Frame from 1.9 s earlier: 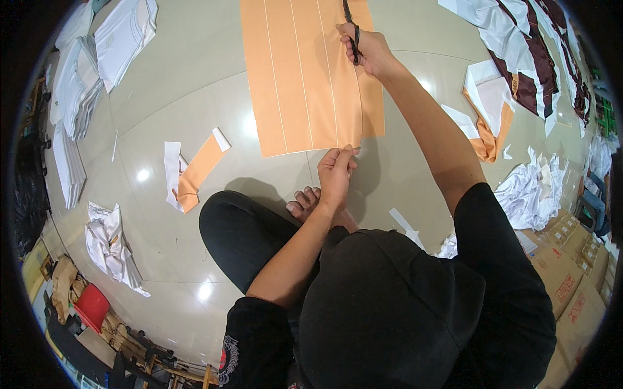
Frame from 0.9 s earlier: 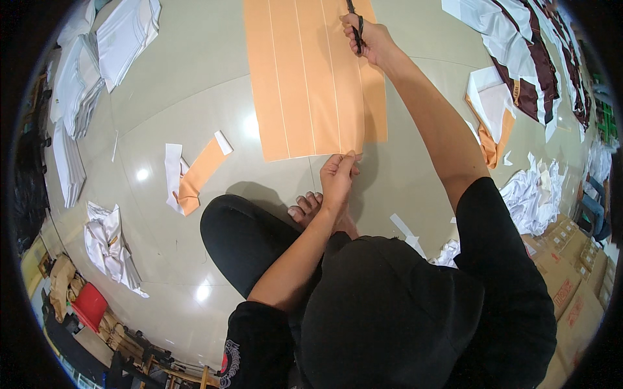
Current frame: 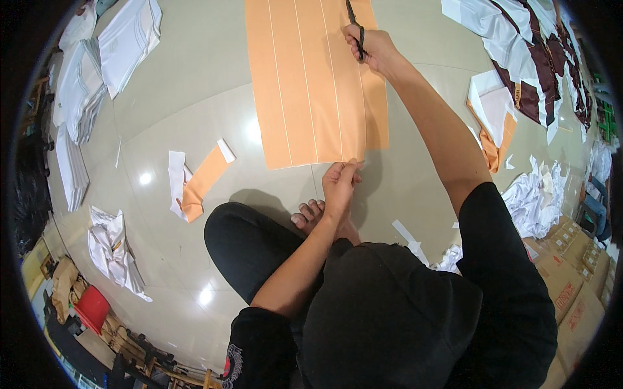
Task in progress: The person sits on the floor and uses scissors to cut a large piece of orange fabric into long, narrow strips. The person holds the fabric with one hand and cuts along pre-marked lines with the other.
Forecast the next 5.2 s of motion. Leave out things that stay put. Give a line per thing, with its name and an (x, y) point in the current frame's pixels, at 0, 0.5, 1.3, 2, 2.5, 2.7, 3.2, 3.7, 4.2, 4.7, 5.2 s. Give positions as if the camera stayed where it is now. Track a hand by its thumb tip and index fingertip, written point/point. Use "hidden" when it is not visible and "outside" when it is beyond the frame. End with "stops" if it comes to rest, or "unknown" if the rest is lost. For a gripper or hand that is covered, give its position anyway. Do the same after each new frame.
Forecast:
black scissors: (355, 23) (353, 13) (352, 14) (354, 16) (355, 15) (354, 16) (351, 6) stops
right hand: (343, 30)/(352, 39) (341, 15)/(350, 26) (340, 19)/(349, 27) (341, 2)/(346, 11) (339, 2)/(347, 11) (340, 4)/(346, 12) (338, 8)/(347, 14) outside/(347, 1) stops

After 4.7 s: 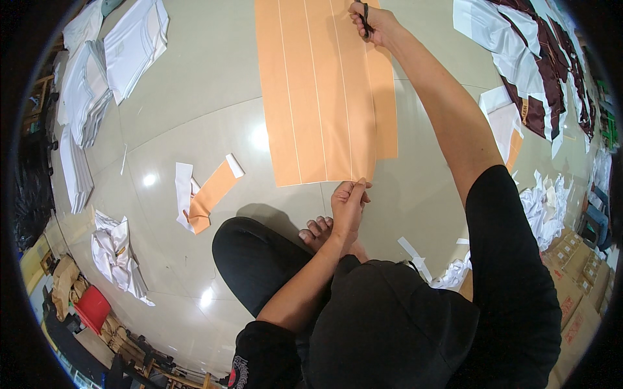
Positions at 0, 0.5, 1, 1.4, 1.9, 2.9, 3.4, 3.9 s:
black scissors: (364, 19) (366, 20) (364, 14) (363, 14) (363, 14) (369, 12) (368, 11) (366, 7)
left hand: (362, 180)/(370, 186) (363, 179)/(371, 186) (362, 181)/(370, 187) (363, 181)/(370, 187) (362, 180)/(370, 188) (365, 183)/(372, 190) (393, 201)/(391, 170) (392, 205)/(392, 174)
right hand: (351, 7)/(357, 15) (351, 9)/(359, 17) outside/(356, 3) outside/(354, 2) outside/(353, 5) outside outside outside

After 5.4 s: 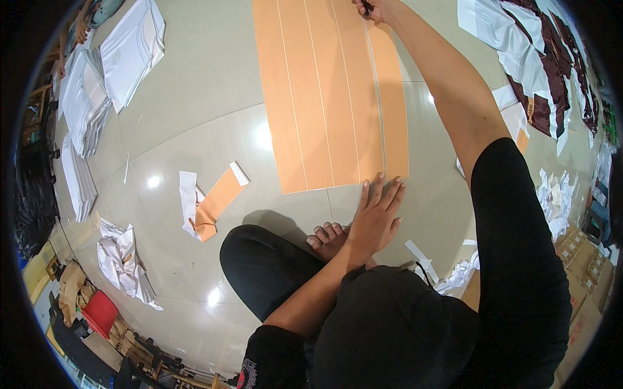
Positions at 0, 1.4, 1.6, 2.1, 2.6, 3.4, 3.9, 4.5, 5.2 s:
black scissors: (367, 7) (383, 38) (398, 83) (410, 146) (442, 182) (432, 194) (350, 126) (364, 134) (358, 154)
narrow orange fabric strip: (391, 91) (396, 118) (399, 136) (396, 145) (241, 193) (194, 199) (196, 207) stops
left hand: (399, 220)/(401, 187) (394, 230)/(407, 214) (393, 241)/(402, 230) (394, 193)/(401, 183) (202, 212)/(200, 195) (196, 197)/(183, 187) (324, 179)/(307, 150) (336, 197)/(320, 165) (336, 209)/(325, 175)
right hand: outside (385, 58)/(398, 62) (399, 107)/(409, 109) (400, 169)/(396, 171) (432, 204)/(431, 205) (426, 216)/(433, 221) (366, 153)/(373, 138) (388, 158)/(392, 143) (378, 177)/(383, 163)

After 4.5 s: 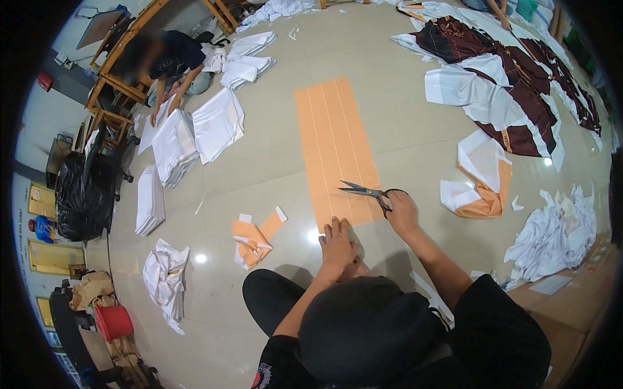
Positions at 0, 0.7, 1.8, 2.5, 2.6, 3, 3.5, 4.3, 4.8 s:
black scissors: (370, 193) (366, 206) (392, 196) (395, 258) (394, 259) (383, 248) stops
left hand: (354, 244)/(343, 220) (355, 253)/(346, 226) (365, 223)/(369, 228) (363, 223)/(366, 229) (364, 223)/(367, 228) (370, 223)/(371, 229) stops
right hand: (390, 209)/(390, 196) (383, 224)/(384, 210) (388, 222)/(393, 222) (393, 275)/(397, 288) (392, 276)/(396, 289) (380, 264)/(383, 277) (377, 259)/(380, 270) (376, 260)/(380, 271) (377, 265)/(379, 272)

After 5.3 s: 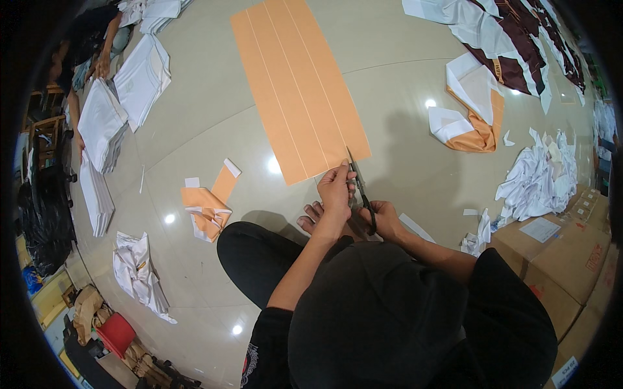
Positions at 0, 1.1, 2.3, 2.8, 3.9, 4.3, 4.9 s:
black scissors: (360, 186) (360, 186) (356, 168) (356, 168) (355, 170) (355, 171) (351, 158)
right hand: (360, 211)/(361, 216) (361, 212)/(363, 218) (355, 192)/(359, 199) (355, 193)/(359, 200) (354, 196)/(359, 202) (354, 196)/(358, 202) (349, 180)/(355, 188)

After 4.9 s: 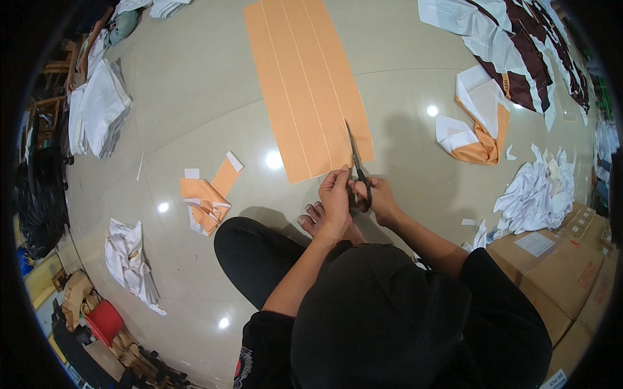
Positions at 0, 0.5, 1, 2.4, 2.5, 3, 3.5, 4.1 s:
black scissors: (356, 160) (356, 158) (356, 157) (357, 159) (357, 159) (357, 157) (354, 146) (353, 147)
right hand: (352, 181)/(358, 191) (353, 181)/(358, 188) (353, 180)/(358, 188) (353, 181)/(358, 188) (353, 181)/(357, 188) (354, 178)/(357, 186) (352, 168)/(353, 176) (352, 170)/(352, 176)

